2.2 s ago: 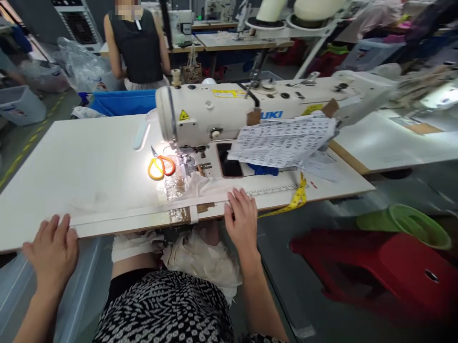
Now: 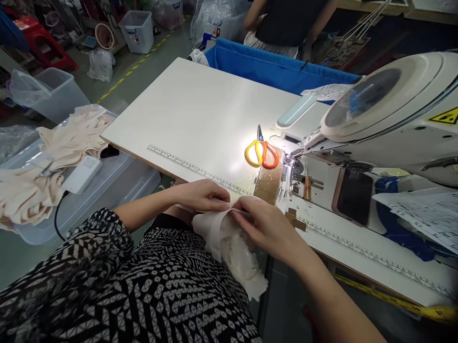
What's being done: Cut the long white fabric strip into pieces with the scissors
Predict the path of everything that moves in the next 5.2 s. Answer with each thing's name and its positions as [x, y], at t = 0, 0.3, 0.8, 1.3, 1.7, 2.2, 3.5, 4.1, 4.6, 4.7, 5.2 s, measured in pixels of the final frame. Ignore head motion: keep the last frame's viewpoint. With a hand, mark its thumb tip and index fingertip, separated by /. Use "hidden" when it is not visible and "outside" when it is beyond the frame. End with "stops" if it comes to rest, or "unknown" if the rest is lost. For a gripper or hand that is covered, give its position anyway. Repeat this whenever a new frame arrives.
scissors with orange and yellow handles: [261, 151] [261, 151] [261, 151] [261, 151] [261, 151] [261, 151] [261, 151] [261, 151] [258, 148] [256, 150] [258, 222]
long white fabric strip: [213, 229] [214, 221] [223, 232] [220, 234] [219, 234] [224, 238] [223, 238] [206, 212] stops
left hand: [230, 209]/[217, 211] [234, 217]/[217, 211] [233, 221]/[227, 221] [237, 222]/[223, 222] [233, 225]/[223, 226] [230, 227]/[224, 227] [202, 208]/[201, 206] [209, 183]/[207, 187] [222, 212]/[226, 211] [219, 211]/[223, 209] [221, 206]/[218, 205]
right hand: [235, 209]/[239, 219] [237, 211]/[242, 221] [238, 216]/[241, 224] [236, 218]/[241, 229] [235, 219]/[238, 230] [236, 224]/[238, 231] [242, 241]/[244, 252] [214, 232]/[211, 237] [256, 151]/[261, 154] [254, 159]/[259, 159] [255, 222]/[264, 221]

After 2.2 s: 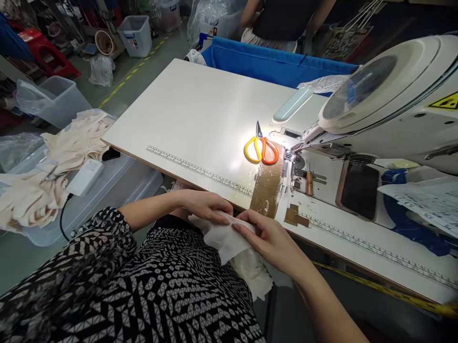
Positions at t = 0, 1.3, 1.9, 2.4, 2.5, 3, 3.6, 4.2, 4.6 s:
scissors with orange and yellow handles: [260, 147] [260, 147] [260, 147] [257, 145] [255, 147] [258, 218] [258, 220] [259, 224] [256, 226]
long white fabric strip: [224, 235] [223, 235] [205, 210] [206, 209] [204, 207] [205, 207] [206, 209] [209, 209] [210, 214]
left hand: [229, 225]/[224, 224] [202, 206]/[200, 205] [207, 181]/[206, 185] [220, 209]/[224, 208] [218, 208]/[221, 206] [220, 204]/[217, 203] [220, 208]/[216, 208] [220, 210]/[217, 210] [223, 217]/[218, 216]
right hand: [236, 221]/[238, 228] [243, 238]/[246, 249] [214, 230]/[212, 235] [255, 147]/[260, 150] [253, 155]/[258, 156] [254, 218]/[264, 217] [253, 221]/[263, 217] [258, 221]/[269, 227] [253, 223]/[264, 228]

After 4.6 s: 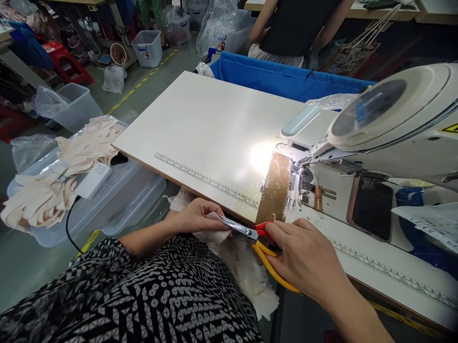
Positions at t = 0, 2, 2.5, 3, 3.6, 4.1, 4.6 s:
scissors with orange and yellow handles: [263, 240] [266, 167] stops
long white fabric strip: [216, 225] [188, 242] [191, 211] [195, 207] [199, 208] [199, 208] hidden
long white fabric strip: hidden hidden hidden hidden [248, 263] [249, 263] [247, 244]
left hand: [229, 229]/[224, 227] [187, 242]/[192, 237] [165, 193]/[172, 189] [194, 223]/[200, 217] [242, 260]/[247, 255] [267, 260]/[250, 263] [196, 196]/[192, 198]

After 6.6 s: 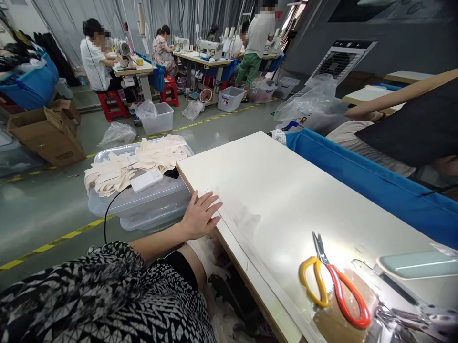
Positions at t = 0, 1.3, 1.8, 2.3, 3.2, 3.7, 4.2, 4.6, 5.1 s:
long white fabric strip: [254, 262] [284, 295] [294, 305] [302, 312] [273, 296] [286, 328] [250, 329] [250, 328] [249, 322]

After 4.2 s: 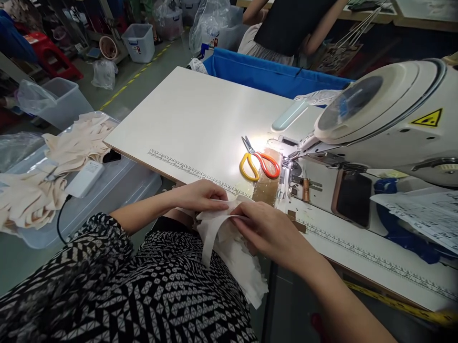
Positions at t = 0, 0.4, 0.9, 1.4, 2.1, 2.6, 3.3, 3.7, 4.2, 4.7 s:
long white fabric strip: [215, 225] [216, 224] [215, 222] [225, 229] [224, 235] [226, 230] [232, 229] [232, 222] [210, 214] [210, 205]
left hand: [229, 207]/[220, 210] [231, 209]/[222, 213] [225, 212]/[226, 216] [237, 218]/[227, 216] [236, 220]/[225, 220] [225, 219]/[224, 219] [203, 202]/[204, 205] [206, 196]/[203, 196] [205, 176]/[205, 181] [224, 202]/[229, 203]
right hand: [238, 216]/[238, 223] [235, 210]/[239, 218] [237, 210]/[241, 220] [238, 211]/[243, 219] [235, 215]/[241, 222] [238, 218]/[242, 228] [261, 238]/[261, 240] [258, 239]/[259, 239] [224, 233]/[222, 238] [253, 163]/[260, 163]

